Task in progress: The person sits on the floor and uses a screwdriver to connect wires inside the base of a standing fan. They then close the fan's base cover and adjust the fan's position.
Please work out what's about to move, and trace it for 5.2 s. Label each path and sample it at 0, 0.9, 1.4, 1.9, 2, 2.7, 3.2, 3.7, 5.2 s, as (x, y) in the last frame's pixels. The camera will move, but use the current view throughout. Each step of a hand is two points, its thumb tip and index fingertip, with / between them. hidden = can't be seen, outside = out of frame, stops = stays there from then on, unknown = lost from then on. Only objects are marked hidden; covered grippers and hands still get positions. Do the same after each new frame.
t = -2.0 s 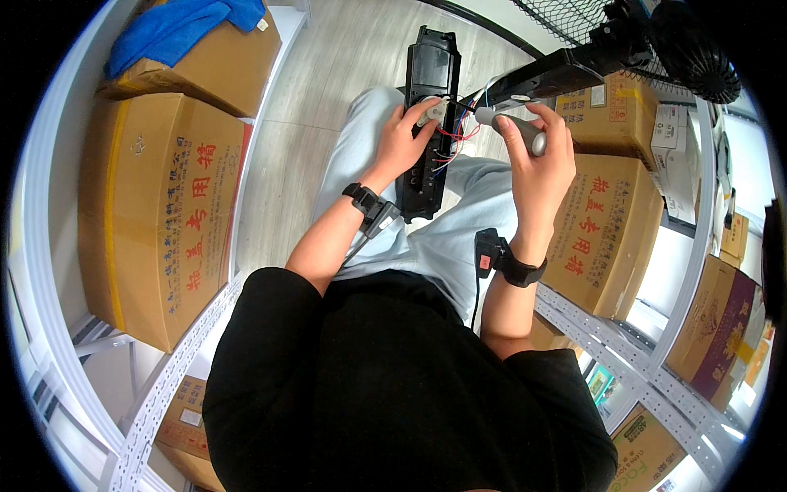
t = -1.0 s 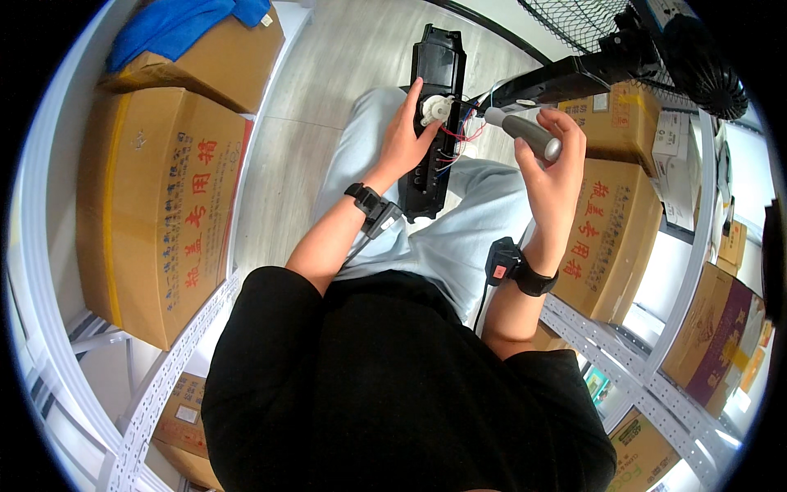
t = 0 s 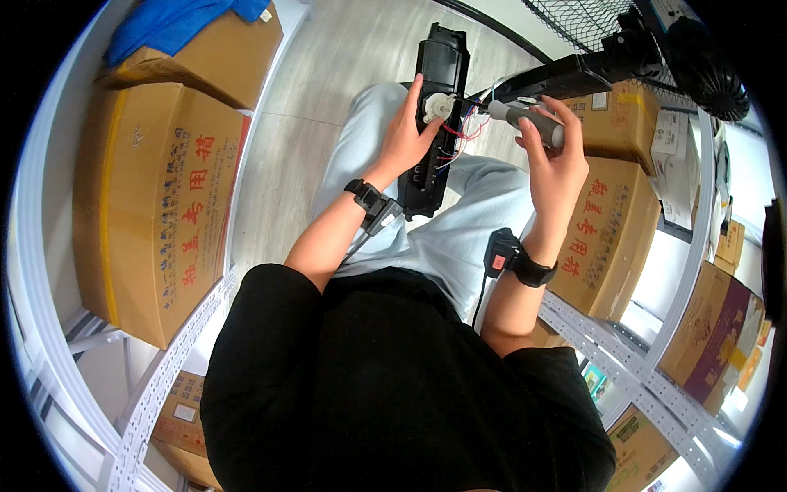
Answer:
gray-handled screwdriver: (515, 117) (511, 113) (517, 113) (517, 114) (523, 118) (517, 116) (521, 110) (523, 119) (496, 137)
right hand: (521, 121)/(547, 101) (518, 122)/(542, 107) (524, 126)/(549, 111) (526, 126)/(548, 118) (532, 123)/(556, 118) (519, 128)/(549, 113) (529, 131)/(553, 116) (532, 130)/(553, 119) (510, 151)/(532, 138)

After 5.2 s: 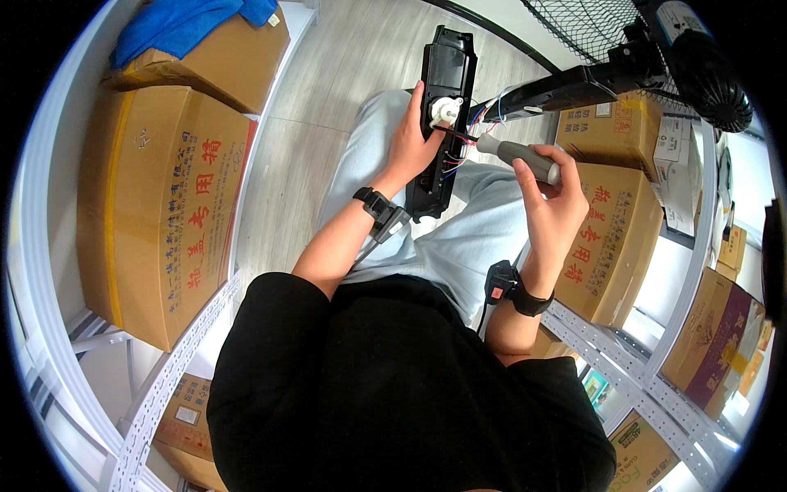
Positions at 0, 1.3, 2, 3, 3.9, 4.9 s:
gray-handled screwdriver: (507, 151) (496, 147) (603, 219) (614, 299) (624, 309) (624, 309)
black fan control panel cover: (443, 123) (441, 125) (421, 111) (415, 109) (434, 102) (451, 92)
bundle of colored wires: (478, 127) (478, 127) (478, 127) (478, 127) (478, 127) (472, 108)
left hand: (444, 128)/(417, 82) (441, 129)/(416, 83) (422, 109)/(393, 88) (414, 98)/(393, 77) (430, 107)/(419, 78) (440, 75)/(455, 80)
right hand: (517, 161)/(538, 148) (498, 160)/(520, 142) (619, 230)/(613, 225) (606, 291)/(610, 293) (550, 202)/(548, 191) (468, 118)/(465, 120)

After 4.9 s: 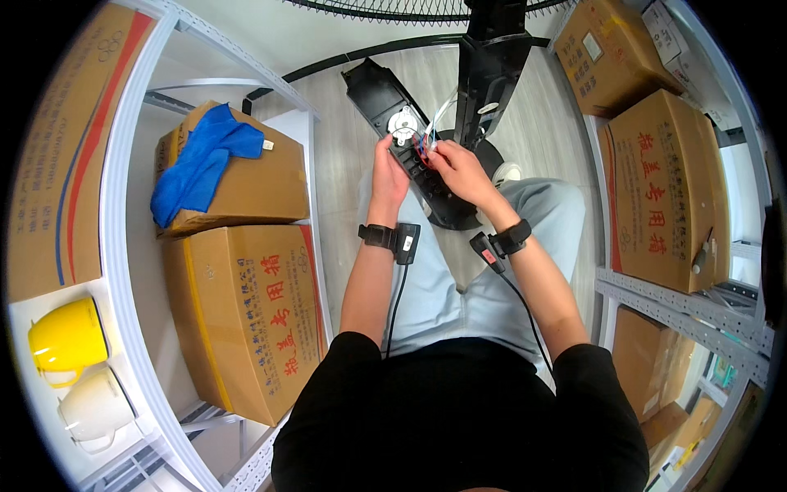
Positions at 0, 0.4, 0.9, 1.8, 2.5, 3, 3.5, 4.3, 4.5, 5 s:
bundle of colored wires: (427, 144) (431, 145) (433, 144) (437, 147) stops
left hand: (388, 132)/(407, 126) (403, 137)/(406, 127) (394, 131)/(414, 121) (407, 133)/(411, 126) (411, 143)/(409, 128) (409, 141)/(408, 129) (413, 142)/(413, 128) (412, 135)/(406, 122) stops
right hand: (430, 153)/(433, 156) (438, 154)/(442, 153) (442, 143)/(439, 134) (444, 149)/(442, 140) (430, 148)/(440, 136) (441, 148)/(439, 133) (437, 140)/(441, 133) (457, 145)/(461, 130) (464, 151)/(464, 138) (460, 156)/(462, 141)

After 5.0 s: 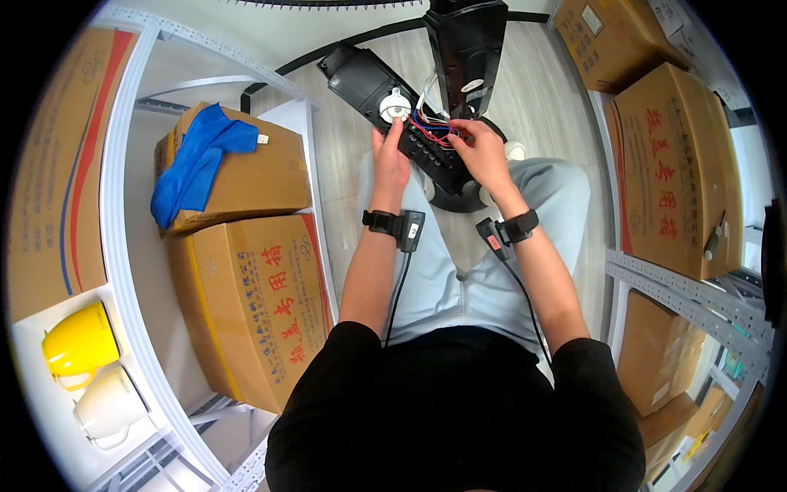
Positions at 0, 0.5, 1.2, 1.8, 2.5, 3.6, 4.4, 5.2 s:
black fan control panel cover: (401, 118) (392, 115) (388, 119) (389, 109) (398, 97) (398, 93) (416, 123) (422, 82)
bundle of colored wires: (432, 129) (430, 132) (430, 129) (436, 123) (446, 102) (457, 107) (457, 107) hidden
left hand: (396, 119)/(391, 104) (390, 118)/(389, 104) (381, 118)/(381, 103) (386, 112)/(382, 96) (393, 81)/(391, 70) (402, 79)/(394, 66) (423, 106)/(419, 85) (444, 86)/(443, 69)
right hand: (451, 138)/(453, 122) (453, 144)/(447, 133) (459, 151)/(457, 138) (454, 139)/(466, 140) (444, 170)/(433, 137) (511, 105)/(501, 98) (503, 103)/(494, 96) (503, 74)/(491, 65)

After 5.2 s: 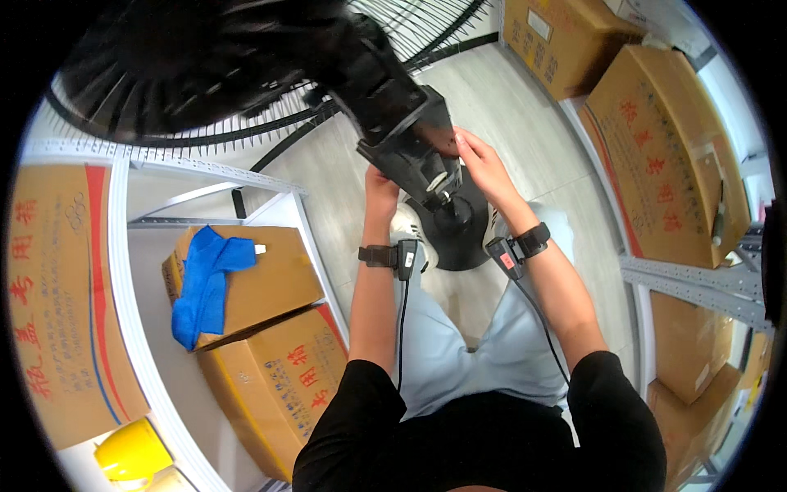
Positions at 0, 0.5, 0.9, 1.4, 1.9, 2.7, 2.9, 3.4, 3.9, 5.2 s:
black fan control panel cover: (382, 169) (431, 122) (452, 116) (454, 114) (454, 113) (462, 116) (457, 119) (457, 135) (454, 137) (451, 145)
black standing fan: (384, 101) (406, 102) (398, 117) (410, 112) (421, 104) (418, 106) (411, 109) (414, 109) (404, 118) (400, 124)
left hand: (405, 166)/(398, 147) (437, 169)/(423, 142) (438, 174)/(418, 139) (440, 174)/(422, 142) (426, 184)/(400, 139) (434, 191)/(420, 154) (428, 189)/(413, 154) (430, 192)/(416, 161) (431, 193)/(418, 161) (432, 199)/(420, 167)
right hand: (456, 136)/(443, 127) (473, 131)/(453, 130) (490, 131)/(468, 127) (488, 116)/(461, 124) (488, 116)/(470, 116) (490, 115)/(469, 116) (484, 118)/(463, 115) (483, 108)/(460, 116) (490, 118)/(465, 118) (505, 122)/(472, 119)

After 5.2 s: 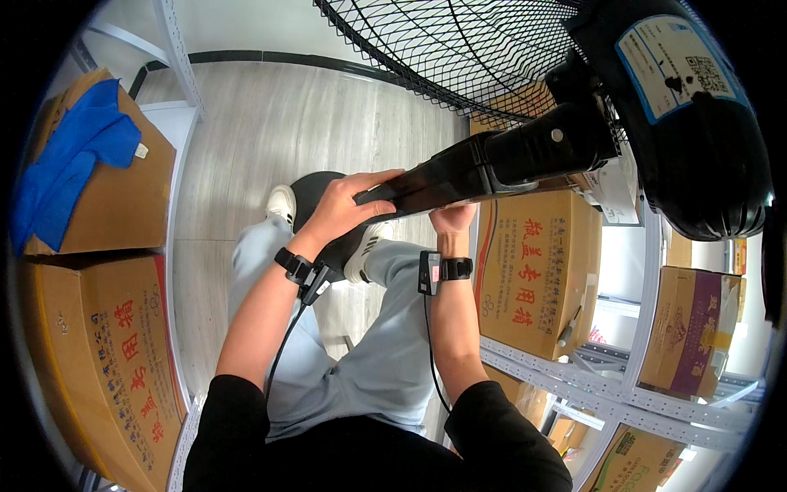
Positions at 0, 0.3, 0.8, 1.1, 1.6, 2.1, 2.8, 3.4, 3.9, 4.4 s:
black fan control panel cover: (427, 170) (430, 169) (429, 169) (434, 165) (431, 164) (431, 164) (426, 165) (423, 170) (388, 160) (343, 192)
black standing fan: (514, 155) (514, 156) (519, 161) (522, 151) (525, 147) (526, 148) (528, 142) (526, 144) (463, 126) (364, 66)
left hand: (390, 205)/(396, 171) (393, 206)/(400, 172) (394, 207)/(403, 173) (393, 203)/(403, 170) (393, 200)/(402, 170) (393, 200)/(404, 170) (388, 196)/(379, 186) (389, 199)/(391, 194) (368, 193)/(379, 191) (348, 181)/(360, 182)
right hand: (473, 180)/(448, 160) (469, 181)/(443, 162) (461, 177)/(435, 161) (416, 182)/(400, 176) (412, 192)/(400, 189) (418, 190)/(405, 189) (428, 180)/(405, 181) (429, 183)/(406, 184) (423, 198)/(420, 193) (419, 190)/(409, 183)

